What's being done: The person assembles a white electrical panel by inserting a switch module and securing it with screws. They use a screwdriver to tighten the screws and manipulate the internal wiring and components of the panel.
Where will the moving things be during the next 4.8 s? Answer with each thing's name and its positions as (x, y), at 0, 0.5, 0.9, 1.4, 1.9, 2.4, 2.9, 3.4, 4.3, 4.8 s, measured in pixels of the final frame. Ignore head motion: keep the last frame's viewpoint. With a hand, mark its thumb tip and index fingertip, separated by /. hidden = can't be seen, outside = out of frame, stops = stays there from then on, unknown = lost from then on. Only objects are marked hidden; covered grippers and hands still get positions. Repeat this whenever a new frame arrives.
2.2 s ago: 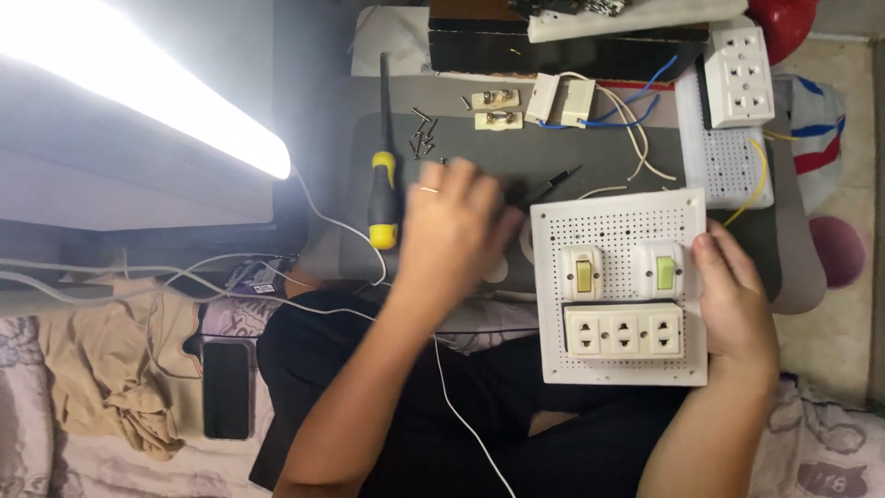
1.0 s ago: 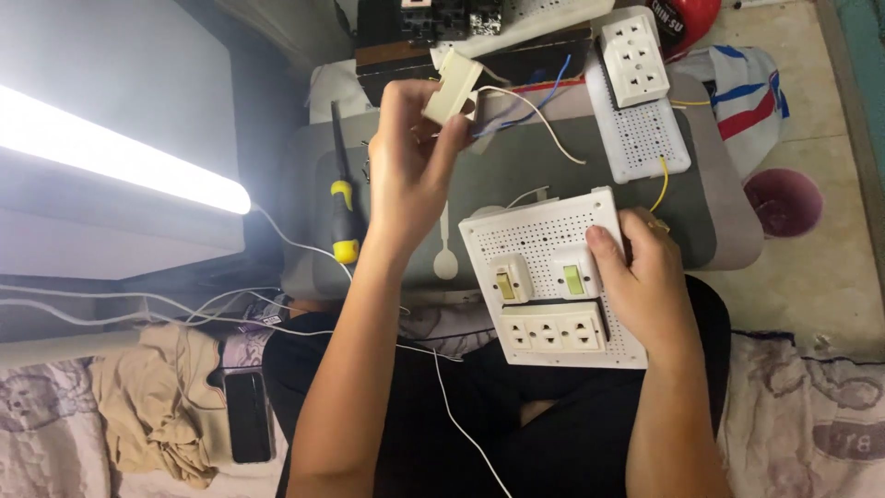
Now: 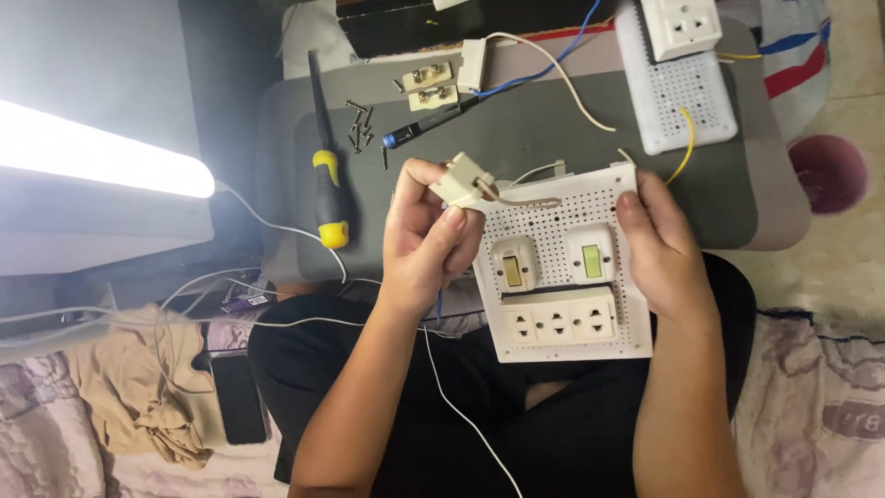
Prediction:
white perforated electrical panel with switches and sockets: (564, 266) (558, 267) (559, 265) (559, 265) (557, 265) (556, 265) (557, 257) (559, 272) (548, 293) (550, 272)
cream fuse holder with white and blue wires: (463, 181) (469, 188) (476, 186) (452, 160) (430, 173) (412, 183) (443, 166) (469, 182) (434, 172) (445, 163)
left hand: (454, 207)/(451, 188) (468, 215)/(462, 205) (475, 215)/(476, 203) (458, 190)/(453, 186) (431, 196)/(420, 192) (401, 191)/(403, 193) (445, 184)/(440, 184) (471, 195)/(460, 180) (441, 186)/(446, 163) (449, 180)/(453, 159)
right hand: (629, 188)/(605, 178) (622, 188)/(603, 178) (623, 188)/(605, 175) (626, 192)/(604, 177) (625, 191)/(604, 177) (625, 190)/(603, 177) (613, 190)/(630, 154) (552, 210)/(565, 175) (542, 205)/(523, 185) (534, 208)/(519, 189)

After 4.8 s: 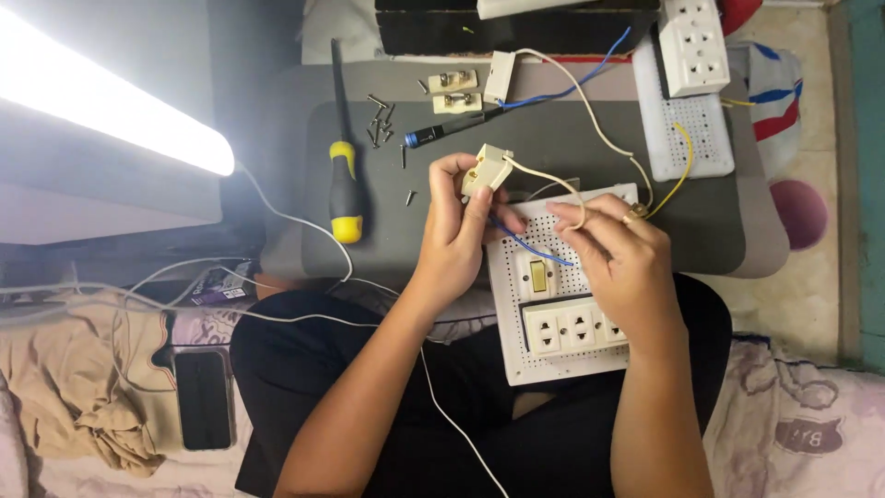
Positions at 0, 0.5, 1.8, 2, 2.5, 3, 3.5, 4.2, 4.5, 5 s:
white perforated electrical panel with switches and sockets: (573, 285) (572, 278) (586, 277) (585, 278) (580, 282) (591, 288) (602, 296) (608, 290) (607, 294) (606, 299)
cream fuse holder with white and blue wires: (487, 170) (486, 170) (523, 213) (525, 218) (520, 234) (549, 284) (587, 324) (572, 277) (552, 262) (550, 280)
left hand: (478, 188)/(480, 167) (478, 188)/(481, 165) (519, 224)/(528, 205) (525, 235)/(528, 209) (520, 251)/(509, 217) (546, 299)/(549, 266) (588, 313)/(572, 312) (576, 289)/(572, 261) (553, 275)/(554, 248) (548, 295)/(549, 270)
right hand: (561, 222)/(548, 203) (559, 223)/(546, 214) (558, 236)/(557, 236) (560, 237)/(556, 225) (549, 240)/(565, 201) (597, 314)/(593, 220) (632, 332)/(619, 293) (613, 311)/(637, 303) (608, 300)/(644, 291) (600, 291)/(641, 297)

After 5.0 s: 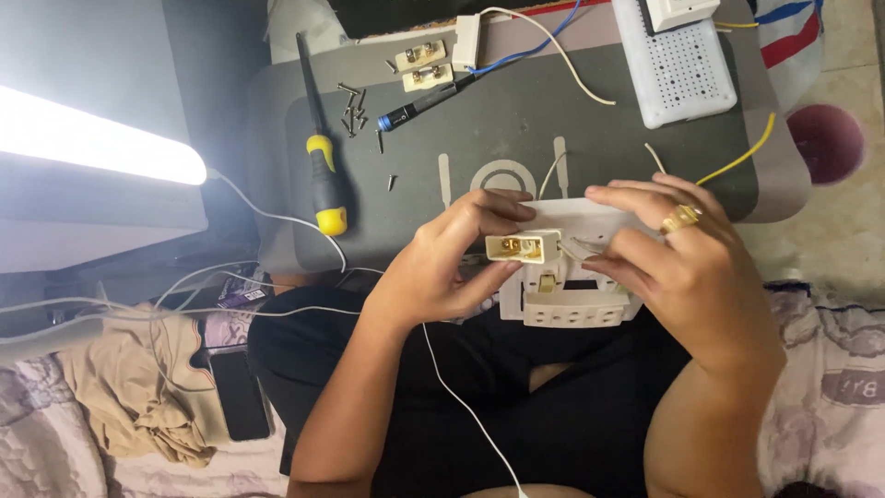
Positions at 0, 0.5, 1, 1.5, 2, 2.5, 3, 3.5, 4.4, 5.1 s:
white perforated electrical panel with switches and sockets: (582, 261) (576, 265) (568, 266) (569, 268) (573, 272) (575, 269) (573, 266) (566, 256) (563, 247) (563, 249)
cream fuse holder with white and blue wires: (523, 248) (523, 255) (524, 266) (529, 278) (539, 295) (545, 293) (545, 270) (539, 252) (540, 233) (537, 237)
left hand: (517, 264)/(517, 238) (513, 264)/(509, 245) (508, 263)/(506, 250) (503, 266)/(514, 248) (516, 251)/(513, 251) (507, 258)/(525, 251) (535, 291)/(526, 256) (529, 265)/(523, 242) (529, 252)/(525, 225) (528, 256)/(521, 228)
right hand: (580, 253)/(625, 255) (572, 261)/(613, 262) (570, 258)/(590, 257) (577, 251)/(583, 263) (585, 248)/(597, 264) (583, 241)/(585, 264) (584, 249)/(588, 257) (562, 270)/(568, 239) (563, 246)/(569, 222) (555, 245)/(555, 222)

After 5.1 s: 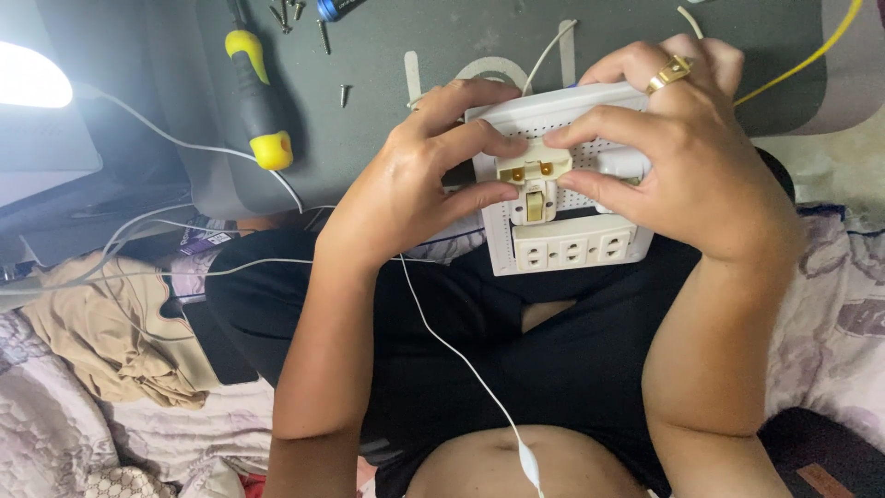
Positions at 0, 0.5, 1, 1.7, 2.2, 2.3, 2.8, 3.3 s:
white perforated electrical panel with switches and sockets: (567, 180) (563, 183) (541, 144) (540, 144) (531, 125) (530, 122) (533, 124) (540, 159)
cream fuse holder with white and blue wires: (534, 165) (525, 166) (499, 88) (489, 103) (487, 98) (486, 98) (490, 101) (492, 104)
left hand: (521, 190)/(512, 153) (507, 184)/(501, 142) (474, 114)/(469, 85) (466, 113)/(465, 90) (463, 119)/(455, 85) (464, 118)/(455, 87) (470, 114)/(456, 84) (520, 238)/(478, 174)
right hand: (556, 173)/(557, 143) (552, 173)/(543, 145) (528, 115)/(522, 72) (501, 112)/(504, 80) (498, 106)/(498, 73) (497, 104)/(498, 74) (500, 100)/(500, 76) (507, 109)/(503, 71)

